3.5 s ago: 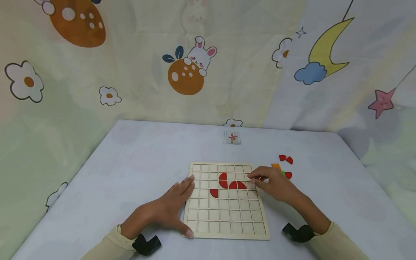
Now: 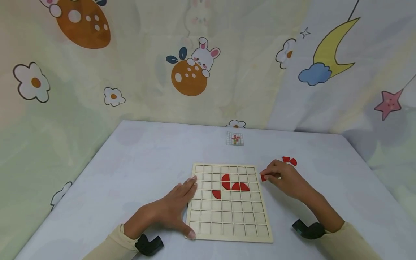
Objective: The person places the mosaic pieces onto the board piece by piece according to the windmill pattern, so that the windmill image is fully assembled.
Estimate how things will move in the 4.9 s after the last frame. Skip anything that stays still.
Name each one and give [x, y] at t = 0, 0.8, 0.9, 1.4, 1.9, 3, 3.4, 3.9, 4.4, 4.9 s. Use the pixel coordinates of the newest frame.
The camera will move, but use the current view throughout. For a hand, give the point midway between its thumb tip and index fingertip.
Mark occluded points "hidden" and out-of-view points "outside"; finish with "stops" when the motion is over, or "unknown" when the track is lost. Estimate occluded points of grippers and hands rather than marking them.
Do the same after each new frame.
red quarter-circle tile: [264, 178] [241, 181] [238, 183] [226, 190] [225, 194] stops
right hand: [266, 177] [241, 182] [238, 182] [227, 191] [226, 195] [227, 197] [233, 189] [247, 173] [273, 160] [290, 154]

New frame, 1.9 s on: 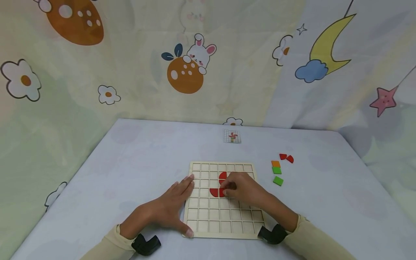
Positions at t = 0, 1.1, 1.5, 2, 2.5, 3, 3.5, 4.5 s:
right hand: [223, 193] [225, 196] [230, 187] [245, 171] [270, 157] [287, 152] stops

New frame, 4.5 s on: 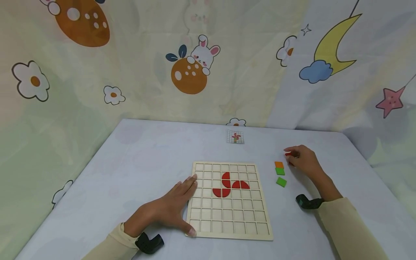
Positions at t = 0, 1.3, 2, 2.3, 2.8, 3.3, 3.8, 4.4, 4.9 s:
red quarter-circle tile: [288, 154] [265, 165] [247, 177] [244, 183] [236, 191] stops
right hand: [289, 155] [268, 164] [249, 176] [243, 182] [235, 191] [235, 192] [238, 187] [267, 168] [285, 159]

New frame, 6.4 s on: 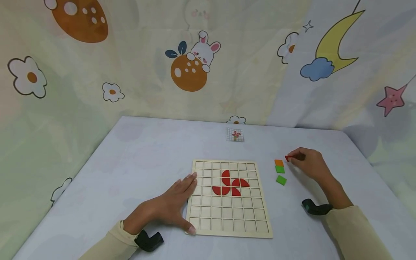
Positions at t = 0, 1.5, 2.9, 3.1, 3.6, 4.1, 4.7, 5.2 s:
red quarter-circle tile: [288, 158] [261, 171] [236, 202] stops
right hand: [292, 160] [263, 171] [237, 201] [237, 201] [234, 201] [231, 203] [234, 204] [234, 202]

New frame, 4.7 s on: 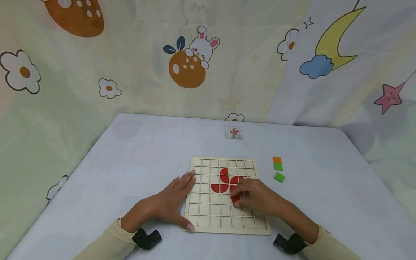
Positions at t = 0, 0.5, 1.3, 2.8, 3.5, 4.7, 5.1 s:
green square tile: [280, 177] [280, 177] [280, 177] [279, 177] [270, 175] [233, 195] [226, 199]
right hand: [233, 202] [233, 200] [250, 188] [283, 180] [274, 175] [234, 194] [227, 197]

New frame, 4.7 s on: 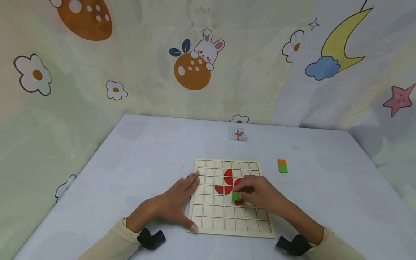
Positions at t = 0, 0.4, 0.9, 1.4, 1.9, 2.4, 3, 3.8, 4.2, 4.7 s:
green square tile: [237, 196] [229, 200] stops
orange square tile: [281, 162] [281, 162] [281, 162] [281, 162] [281, 162] [281, 162] [281, 161] [279, 163] [273, 164] [258, 174]
right hand: [237, 196] [231, 199] [229, 198] [232, 192] [256, 169] [282, 157] [282, 162] [282, 163] [276, 163] [261, 173]

